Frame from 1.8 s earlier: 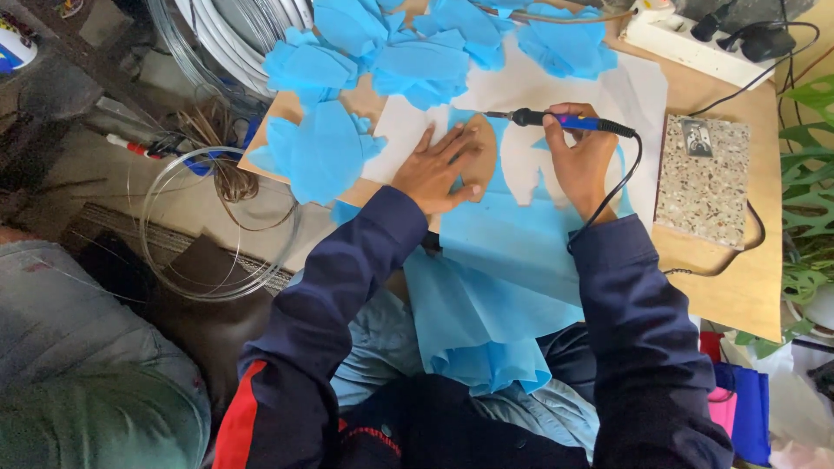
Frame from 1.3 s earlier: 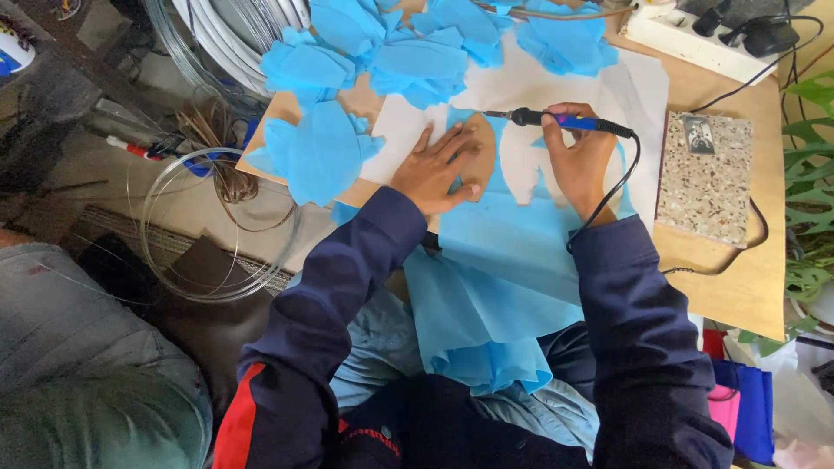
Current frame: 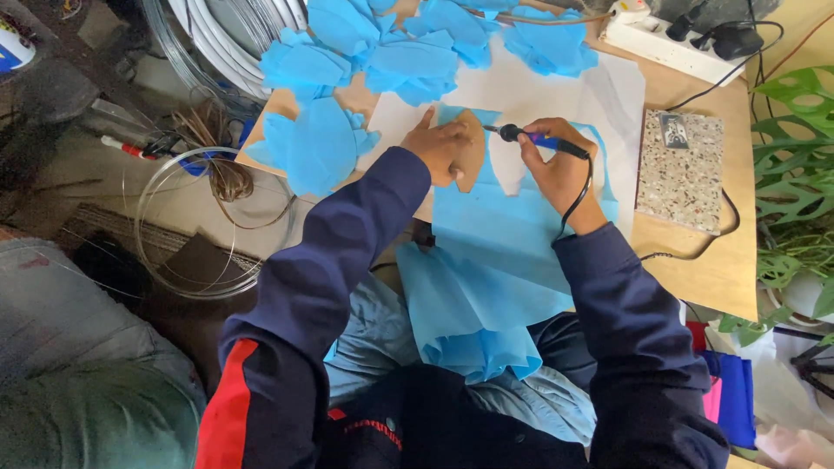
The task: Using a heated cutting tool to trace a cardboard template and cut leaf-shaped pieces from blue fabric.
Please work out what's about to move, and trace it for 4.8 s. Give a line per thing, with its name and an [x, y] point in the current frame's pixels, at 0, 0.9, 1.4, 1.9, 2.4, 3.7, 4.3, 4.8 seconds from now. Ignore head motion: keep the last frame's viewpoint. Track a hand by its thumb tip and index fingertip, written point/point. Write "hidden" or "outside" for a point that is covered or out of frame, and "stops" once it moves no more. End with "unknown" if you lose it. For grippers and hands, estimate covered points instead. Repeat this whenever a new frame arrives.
blue and black soldering iron: [537, 139] [516, 188] [508, 208] [505, 221] [512, 221] [537, 117] [532, 155] [522, 187]
right hand: [527, 134]/[529, 131] [505, 177]/[507, 176] [497, 197]/[499, 196] [489, 214]/[496, 211] [499, 214]/[501, 210] [529, 112]/[533, 110] [530, 145]/[527, 144] [515, 173]/[516, 176]

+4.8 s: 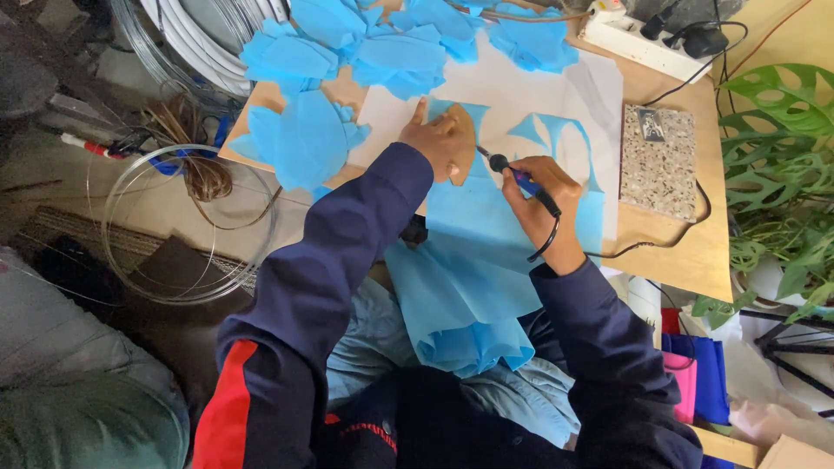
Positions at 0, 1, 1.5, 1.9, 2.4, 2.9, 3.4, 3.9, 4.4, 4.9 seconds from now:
blue and black soldering iron: [519, 179] [507, 223] [546, 178] [536, 105] [527, 106] [514, 93] [501, 79] [491, 73] [479, 75] [471, 80]
right hand: [512, 165]/[513, 168] [492, 210]/[496, 209] [535, 173]/[537, 170] [525, 101]/[528, 98] [518, 102]/[519, 102] [505, 87]/[507, 88] [495, 74]/[496, 78] [476, 68]/[489, 74] [467, 66]/[479, 75] [461, 75]/[469, 82]

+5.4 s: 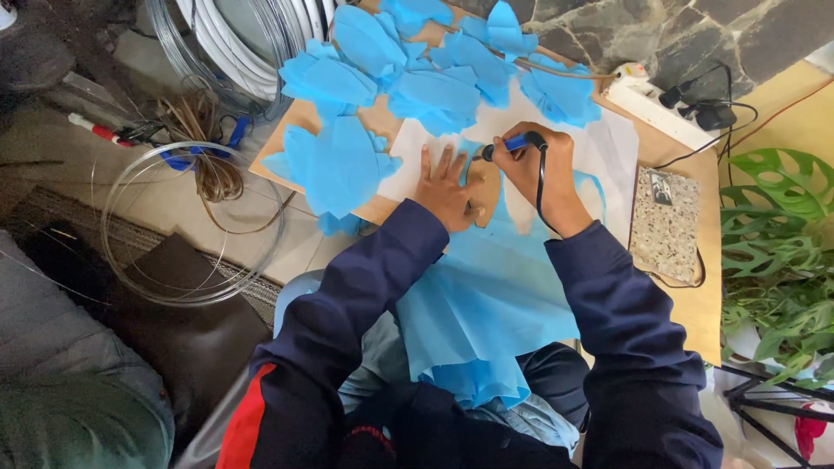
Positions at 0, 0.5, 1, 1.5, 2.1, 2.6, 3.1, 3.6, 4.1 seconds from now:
blue and black soldering iron: [507, 146] [507, 152] [507, 139] [511, 135] [507, 142] [510, 154] [592, 183] [540, 206] [509, 192]
left hand: [484, 210]/[480, 181] [483, 208]/[480, 182] [483, 208]/[480, 182] [483, 208]/[481, 182] [484, 206]/[480, 181] [485, 209]/[480, 184] [486, 208]/[485, 177] [460, 176]/[483, 147] [460, 178]/[482, 142]
right hand: [501, 136]/[506, 145] [501, 143]/[505, 148] [505, 131]/[509, 138] [506, 127]/[513, 133] [503, 135]/[507, 141] [505, 143]/[509, 152] [588, 176]/[591, 180] [538, 194]/[537, 195] [501, 180]/[508, 184]

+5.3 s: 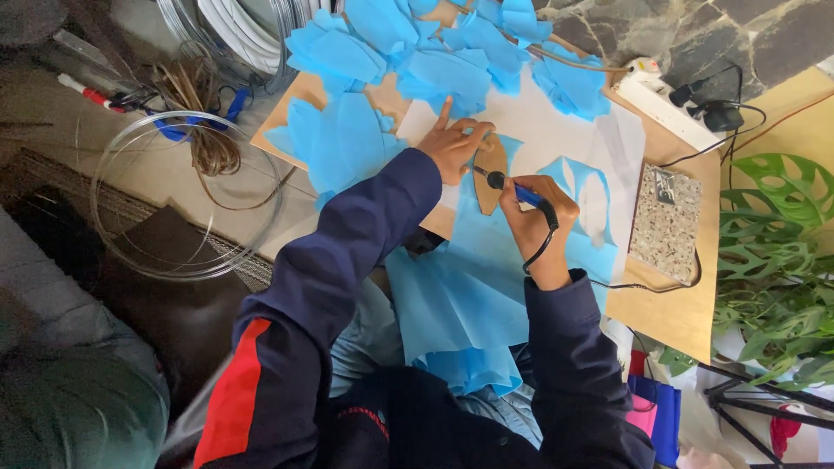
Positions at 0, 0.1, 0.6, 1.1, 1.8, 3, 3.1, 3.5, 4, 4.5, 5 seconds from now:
blue and black soldering iron: [516, 190] [518, 193] [524, 208] [531, 216] [536, 237] [532, 223] [533, 225] [536, 239] [543, 250] [544, 254] [575, 257]
left hand: [467, 165]/[490, 132] [467, 165]/[491, 132] [467, 167]/[484, 152] [466, 176]/[480, 167] [462, 184]/[485, 166] [489, 184]/[498, 153] [465, 189]/[485, 160] [464, 190]/[485, 160] [462, 191]/[487, 158] [459, 199]/[486, 160] [483, 184]/[497, 150]
right hand: [515, 178]/[513, 185] [515, 181]/[514, 188] [522, 195]/[519, 200] [528, 202]/[527, 211] [533, 227]/[534, 232] [526, 211]/[527, 213] [527, 213]/[527, 217] [530, 224]/[532, 232] [538, 235]/[539, 241] [535, 238]/[543, 246] [569, 245]/[570, 251]

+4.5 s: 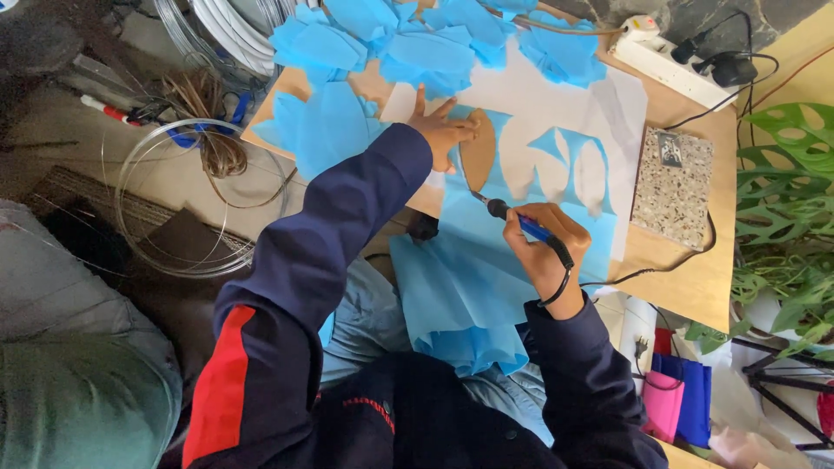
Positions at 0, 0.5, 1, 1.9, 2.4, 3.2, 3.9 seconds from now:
blue and black soldering iron: [520, 221] [549, 222] [543, 220] [541, 220] [548, 221] [556, 218] [536, 207]
left hand: [450, 179]/[474, 138] [468, 160]/[482, 126] [477, 175]/[481, 130] stops
right hand: [510, 206]/[518, 213] [545, 210]/[547, 217] [537, 206]/[539, 211] [537, 205]/[538, 210] [545, 205]/[544, 209] [548, 200]/[546, 211] [514, 192]/[520, 196]

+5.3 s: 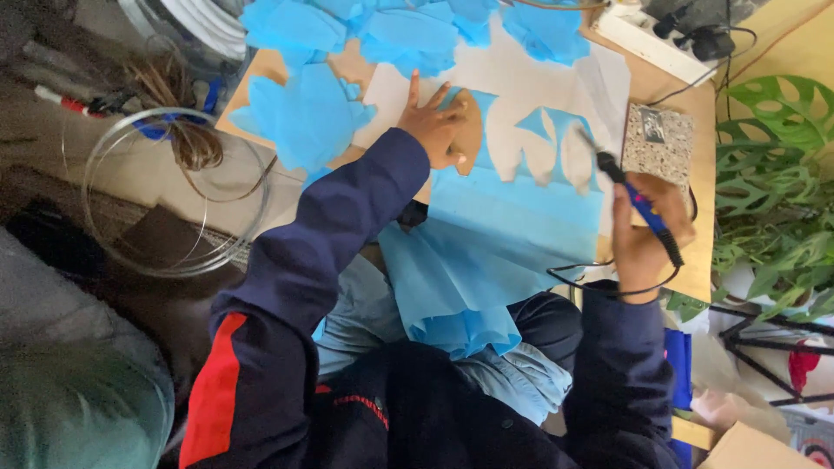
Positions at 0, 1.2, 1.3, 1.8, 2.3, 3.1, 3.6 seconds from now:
blue and black soldering iron: [631, 194] [661, 155] [655, 159] stops
leaf-shaped cardboard template: [467, 132] [467, 132] [467, 132] [467, 132] [467, 132] [460, 126] [456, 108]
left hand: [465, 159]/[465, 124] [462, 155]/[463, 118] [463, 153]/[463, 118] [460, 152]/[462, 121] [465, 151]/[463, 123] [468, 154]/[455, 110] [443, 139]/[438, 87]
right hand: [623, 183]/[630, 180] [685, 149]/[681, 125] [599, 132]/[588, 115] [480, 91]/[481, 90] [459, 79]/[455, 68] [470, 107]/[468, 100] [443, 133]/[470, 114]

